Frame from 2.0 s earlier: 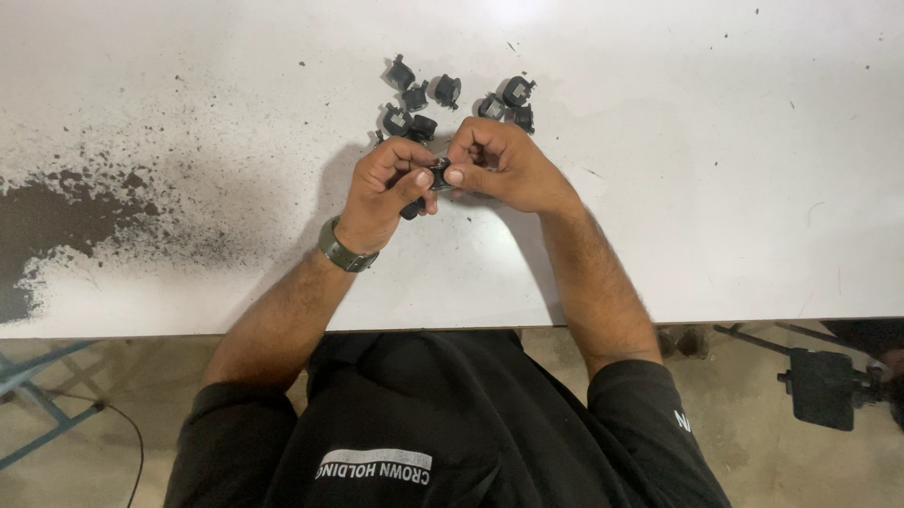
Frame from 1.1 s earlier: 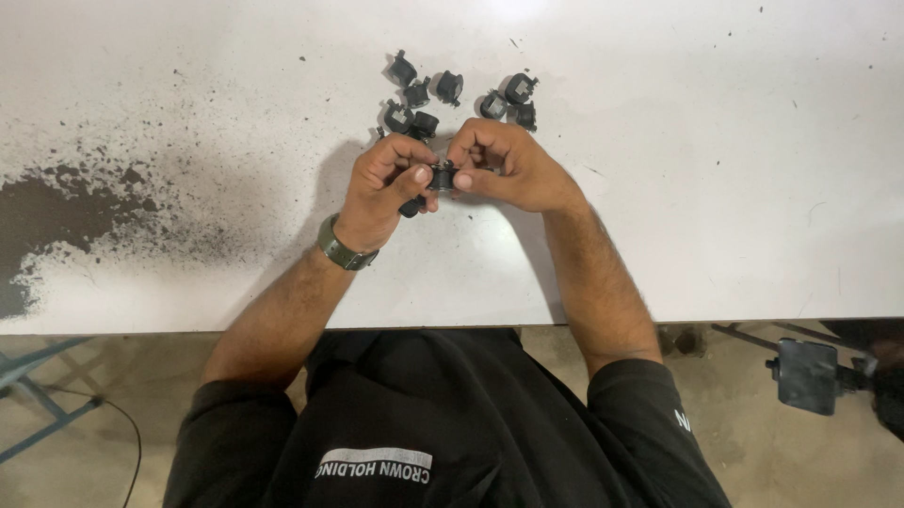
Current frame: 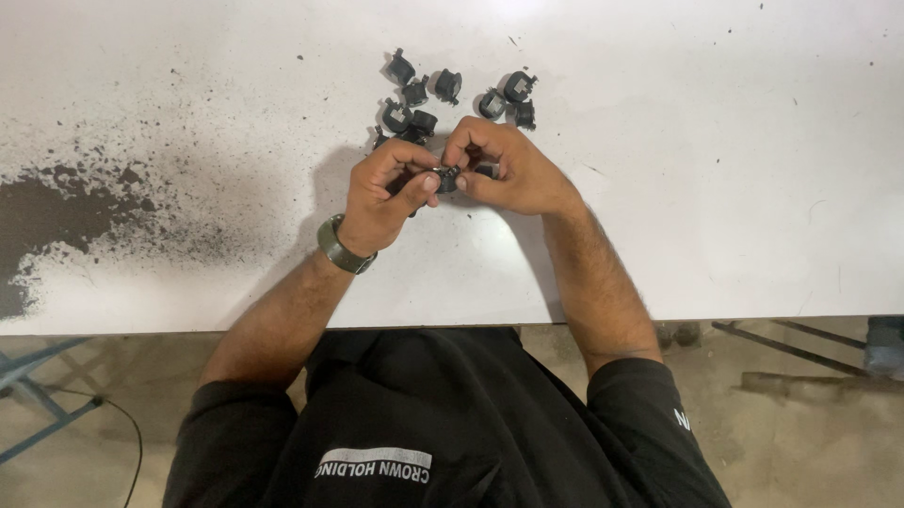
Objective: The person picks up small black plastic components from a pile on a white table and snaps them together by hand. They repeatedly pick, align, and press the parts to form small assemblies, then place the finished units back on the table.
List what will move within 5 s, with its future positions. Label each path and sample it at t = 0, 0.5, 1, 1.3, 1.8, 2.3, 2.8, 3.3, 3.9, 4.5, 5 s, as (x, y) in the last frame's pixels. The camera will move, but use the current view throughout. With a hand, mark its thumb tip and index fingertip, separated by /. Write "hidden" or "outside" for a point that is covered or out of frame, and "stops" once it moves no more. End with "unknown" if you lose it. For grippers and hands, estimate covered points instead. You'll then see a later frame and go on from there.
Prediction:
black plastic component: (446, 179) (446, 175) (443, 169) (439, 155) (498, 186) (510, 167) (471, 196) (461, 202) (444, 194) (429, 181) (420, 156)
black plastic component: (412, 206) (412, 206) (412, 206) (417, 192) (425, 171) (426, 169) stops
left hand: (433, 180)/(433, 165) (431, 174)/(432, 162) (427, 168)/(429, 156) (442, 173)/(433, 144) (429, 187)/(420, 162) (433, 188)/(419, 154) (471, 228)/(465, 168) (472, 228)/(470, 173) (449, 215)/(440, 173) (432, 200)/(417, 158) (431, 173)/(409, 134)
right hand: (460, 180)/(460, 170) (464, 177)/(460, 166) (458, 168)/(457, 161) (456, 155)/(459, 149) (507, 191)/(515, 161) (510, 186)/(509, 157) (484, 213)/(469, 179) (475, 212)/(469, 198) (452, 205)/(437, 181) (443, 189)/(433, 165) (511, 165)/(517, 144)

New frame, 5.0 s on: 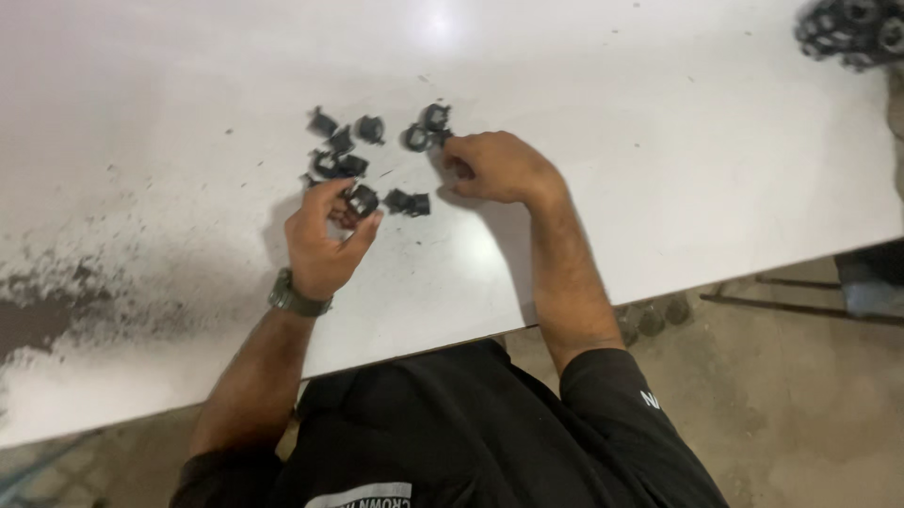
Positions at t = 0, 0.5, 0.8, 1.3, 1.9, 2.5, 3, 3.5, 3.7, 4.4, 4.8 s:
black plastic component: (362, 200) (382, 203) (406, 238) stops
black plastic component: (418, 205) (418, 201) (417, 199) (415, 211) (400, 208) (370, 229) (358, 208) (363, 225) (360, 228) (351, 239) (354, 239)
left hand: (378, 213)/(348, 183) (398, 221)/(379, 184) (414, 253)/(407, 221) (414, 256)/(406, 216) (419, 250)/(394, 201) (401, 240)/(378, 212) (390, 233)/(357, 180) (406, 241)/(380, 195) (412, 247)/(384, 201) (414, 245)/(385, 205) (420, 243)/(389, 209)
right hand: (456, 190)/(457, 169) (434, 217)/(431, 196) (443, 213)/(421, 192) (450, 223)/(423, 209) (426, 200)/(421, 215) (413, 241)/(389, 233) (392, 222)/(380, 192) (406, 231)/(396, 202) (415, 228)/(397, 208) (413, 225)/(405, 218) (414, 222)/(409, 217)

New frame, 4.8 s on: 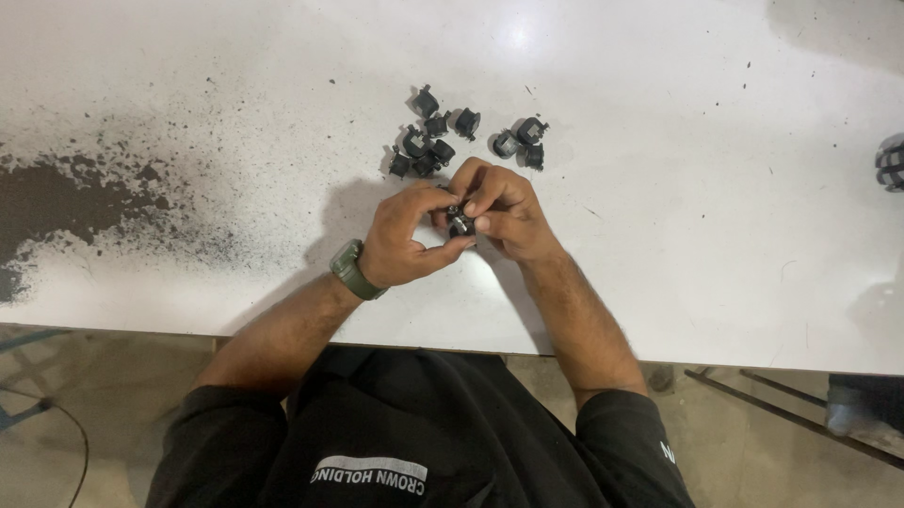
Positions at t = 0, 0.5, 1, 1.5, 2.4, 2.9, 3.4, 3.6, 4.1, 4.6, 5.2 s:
black plastic component: (460, 223) (464, 214) (462, 213) (464, 211) (524, 182) hidden hidden hidden (531, 183) stops
black plastic component: (468, 187) (468, 187) (468, 187) (468, 187) (468, 187) (466, 183) (467, 174) (464, 185) (465, 201) stops
left hand: (469, 242)/(455, 201) (470, 233)/(458, 194) (469, 230)/(459, 192) (470, 229)/(458, 192) (442, 200)/(452, 170) (442, 205)/(449, 176) (458, 207)/(448, 151) (460, 209)/(449, 160) (472, 224)/(457, 186) stops
right hand: (478, 221)/(475, 215) (487, 202)/(472, 196) (481, 200)/(476, 198) (480, 197)/(480, 198) (515, 193)/(514, 178) (471, 193)/(463, 172) (475, 185)/(472, 164) (473, 194)/(468, 174) (487, 202)/(479, 188) (486, 200)/(483, 192) (484, 193)/(479, 186)

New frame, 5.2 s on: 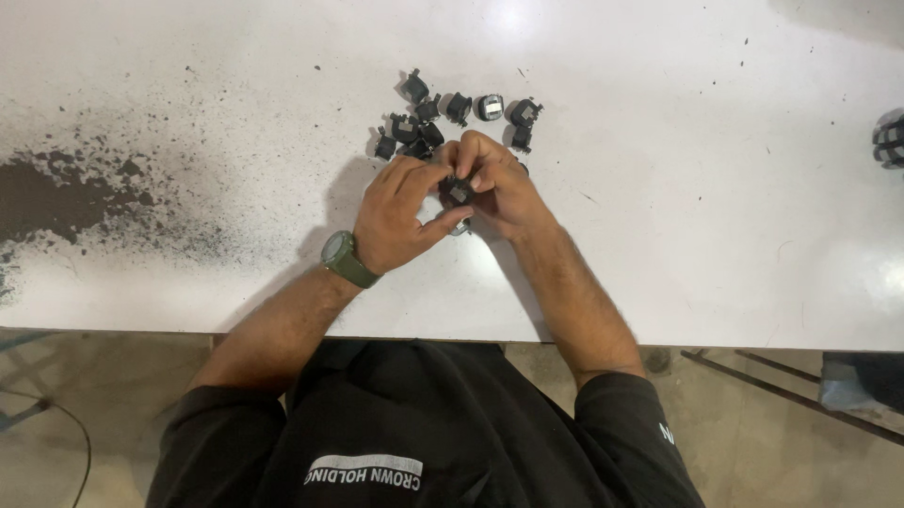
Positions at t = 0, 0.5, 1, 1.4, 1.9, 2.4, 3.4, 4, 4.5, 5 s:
black plastic component: (459, 226) (456, 222) (451, 175) (451, 173) (454, 188) (455, 199) (495, 133) (504, 123) stops
black plastic component: (456, 192) (500, 157) hidden hidden hidden (497, 146) stops
black plastic component: (430, 177) (430, 177) hidden hidden hidden hidden (429, 172) (433, 179) (436, 179) (449, 170)
left hand: (466, 215)/(449, 173) (459, 242)/(453, 202) (446, 199)/(437, 155) (451, 197)/(438, 152) (469, 212)/(449, 177) (474, 219)/(452, 181) (425, 179)/(428, 159) (435, 201)/(429, 173) (432, 204)/(429, 140) (452, 196)/(442, 149)
right hand: (476, 181)/(471, 174) (492, 165)/(494, 146) (460, 197)/(460, 162) (456, 183)/(450, 162) (473, 187)/(467, 176) (477, 192)/(475, 185) (489, 188)/(488, 163) (448, 202)/(448, 163) (443, 195)/(443, 168) (457, 180)/(451, 161)

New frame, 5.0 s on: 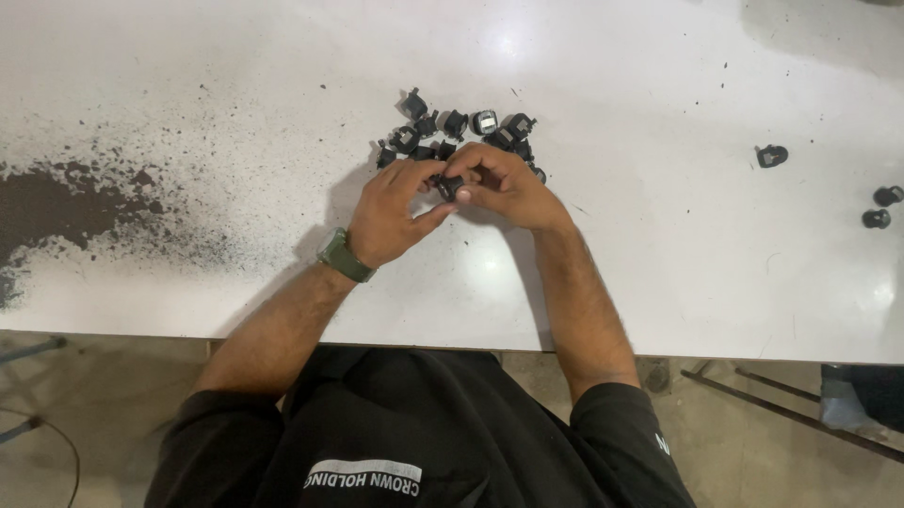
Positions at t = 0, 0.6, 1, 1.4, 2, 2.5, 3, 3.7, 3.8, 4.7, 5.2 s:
black plastic component: (448, 186) (456, 215) (457, 214) (454, 216) (468, 204) (461, 211) (462, 226) stops
black plastic component: (425, 124) (425, 124) (425, 124) (425, 124) (425, 124) (425, 124) (426, 125) (401, 127) (402, 143) hidden hidden
black plastic component: (484, 121) (484, 121) (484, 121) (484, 121) (484, 121) (484, 121) (484, 121) (484, 121) (484, 121) (483, 144) hidden
black plastic component: (404, 138) (404, 138) (404, 138) (404, 138) (404, 138) (404, 138) (411, 140) (388, 158) (384, 161) hidden hidden
black plastic component: (445, 150) (445, 150) (445, 150) (445, 150) (445, 150) (445, 150) (445, 150) (445, 150) (445, 150) (449, 168) (458, 208)
black plastic component: (424, 152) (424, 152) (424, 152) (424, 152) (424, 152) (424, 152) (422, 154) (421, 156) (421, 159) (430, 200) (430, 200)
left hand: (451, 211)/(442, 166) (473, 232)/(455, 192) (471, 233)/(455, 192) (470, 233)/(455, 198) (443, 204)/(427, 166) (412, 178)/(400, 128) (433, 132)/(428, 99) (403, 135)/(390, 118) (404, 155)/(393, 137) (388, 148)/(364, 102) (435, 190)/(444, 154)
right hand: (456, 195)/(450, 178) (475, 199)/(468, 198) (479, 196)/(468, 197) (476, 204)/(469, 204) (475, 204)/(469, 198) (457, 216)/(467, 194) (504, 147)/(509, 135) (525, 125)/(530, 107) (486, 145)/(507, 103) (442, 184)/(457, 135) (448, 182)/(454, 150)

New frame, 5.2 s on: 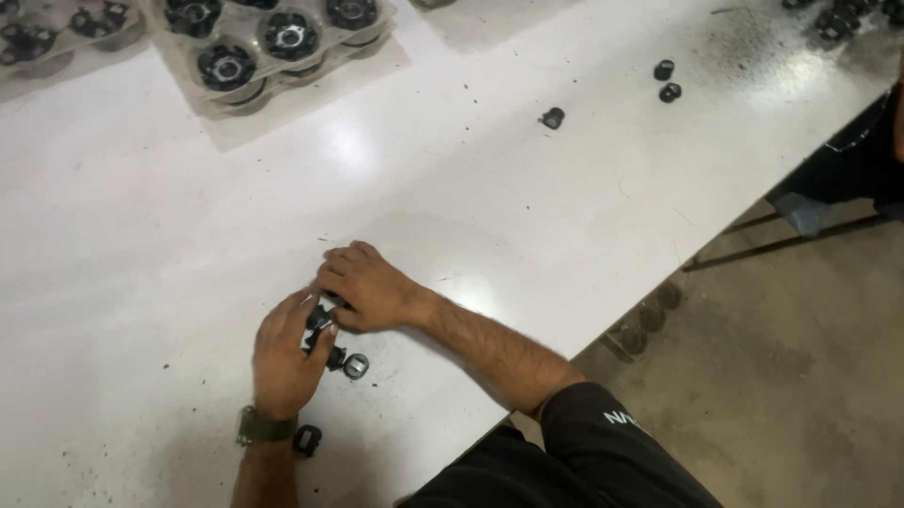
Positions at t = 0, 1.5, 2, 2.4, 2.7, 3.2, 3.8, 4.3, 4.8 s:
left hand: (330, 328)/(314, 297) (276, 271)/(302, 269) (325, 272)/(332, 266) (300, 310)/(293, 287) (318, 299)/(308, 277) (400, 431)/(389, 412) outside outside outside
right hand: (338, 312)/(323, 286) (290, 331)/(288, 297) (283, 333)/(274, 277) (305, 317)/(302, 295) (324, 302)/(317, 281) (335, 280)/(324, 263) (352, 281)/(338, 267) stops

